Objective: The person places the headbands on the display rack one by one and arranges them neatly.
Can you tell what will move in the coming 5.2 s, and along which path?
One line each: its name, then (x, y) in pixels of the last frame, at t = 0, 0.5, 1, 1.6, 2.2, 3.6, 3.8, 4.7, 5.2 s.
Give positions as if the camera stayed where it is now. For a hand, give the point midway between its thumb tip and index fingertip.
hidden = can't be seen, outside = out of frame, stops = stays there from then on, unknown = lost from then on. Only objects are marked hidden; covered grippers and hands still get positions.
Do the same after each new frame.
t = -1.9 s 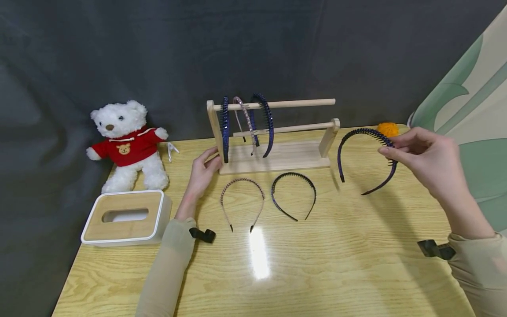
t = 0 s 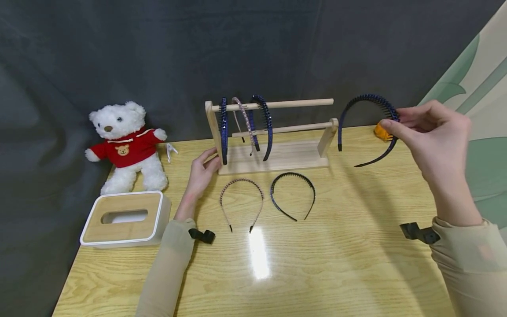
dark navy toothed headband: (376, 99) (374, 89) (368, 80) (351, 74) (332, 74) (294, 84) (291, 86) (281, 93) (281, 99)
right hand: (396, 121) (393, 111) (387, 101) (368, 94) (345, 94) (305, 102) (301, 104) (290, 111) (290, 110)

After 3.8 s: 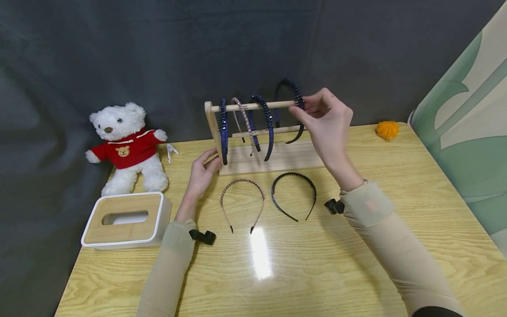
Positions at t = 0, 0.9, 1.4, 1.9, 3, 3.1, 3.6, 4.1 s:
dark navy toothed headband: (292, 85) (281, 93) (282, 99) (285, 103) stops
right hand: (302, 104) (290, 111) (290, 110) (297, 108) (307, 141) (307, 146) (304, 164) (304, 174)

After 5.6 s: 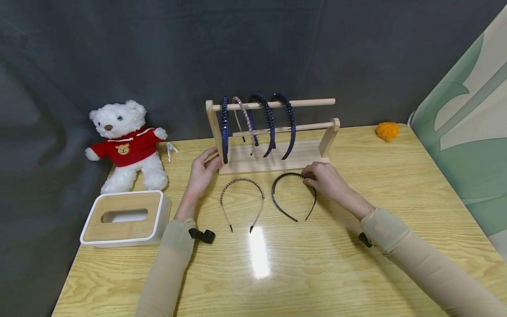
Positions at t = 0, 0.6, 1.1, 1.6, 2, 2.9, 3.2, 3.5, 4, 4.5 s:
black headband with blue rhinestones: (294, 174) (295, 170) (298, 168) (301, 164) (303, 162) (318, 155) (322, 152) (328, 147) (340, 135) (350, 125)
right hand: (309, 177) (310, 175) (313, 172) (319, 169) (321, 168) (334, 168) (337, 167) (343, 163) (354, 154) (367, 145)

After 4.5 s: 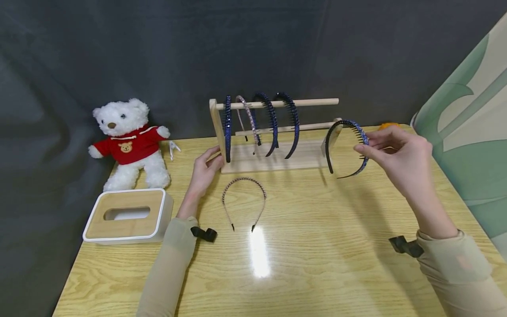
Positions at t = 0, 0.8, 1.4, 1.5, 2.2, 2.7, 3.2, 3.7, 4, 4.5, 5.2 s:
black headband with blue rhinestones: (354, 125) (366, 112) (368, 98) (368, 96) (363, 84) (357, 79) (343, 77) (331, 77) (321, 79) (308, 81) (303, 87)
right hand: (370, 145) (378, 134) (379, 121) (379, 119) (372, 106) (364, 102) (351, 100) (339, 98) (329, 100) (316, 101) (312, 107)

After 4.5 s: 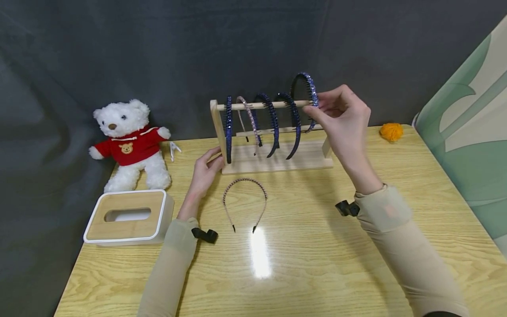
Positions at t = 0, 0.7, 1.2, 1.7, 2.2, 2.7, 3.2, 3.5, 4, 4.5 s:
black headband with blue rhinestones: (310, 81) (305, 87) (304, 95) (307, 100) stops
right hand: (318, 101) (313, 107) (310, 112) (313, 113) (323, 108) (302, 120) (261, 163) (256, 176) (257, 183) (259, 183)

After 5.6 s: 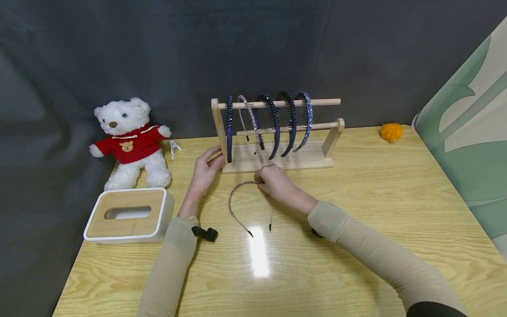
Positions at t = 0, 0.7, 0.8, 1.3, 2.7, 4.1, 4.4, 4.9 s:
thin pink beaded headband: (248, 182) (251, 178) (253, 178) (259, 177) (302, 165) (366, 107) (374, 93) (373, 80)
right hand: (265, 186) (270, 180) (271, 181) (275, 180) (322, 177) (382, 136) (385, 123) (383, 108)

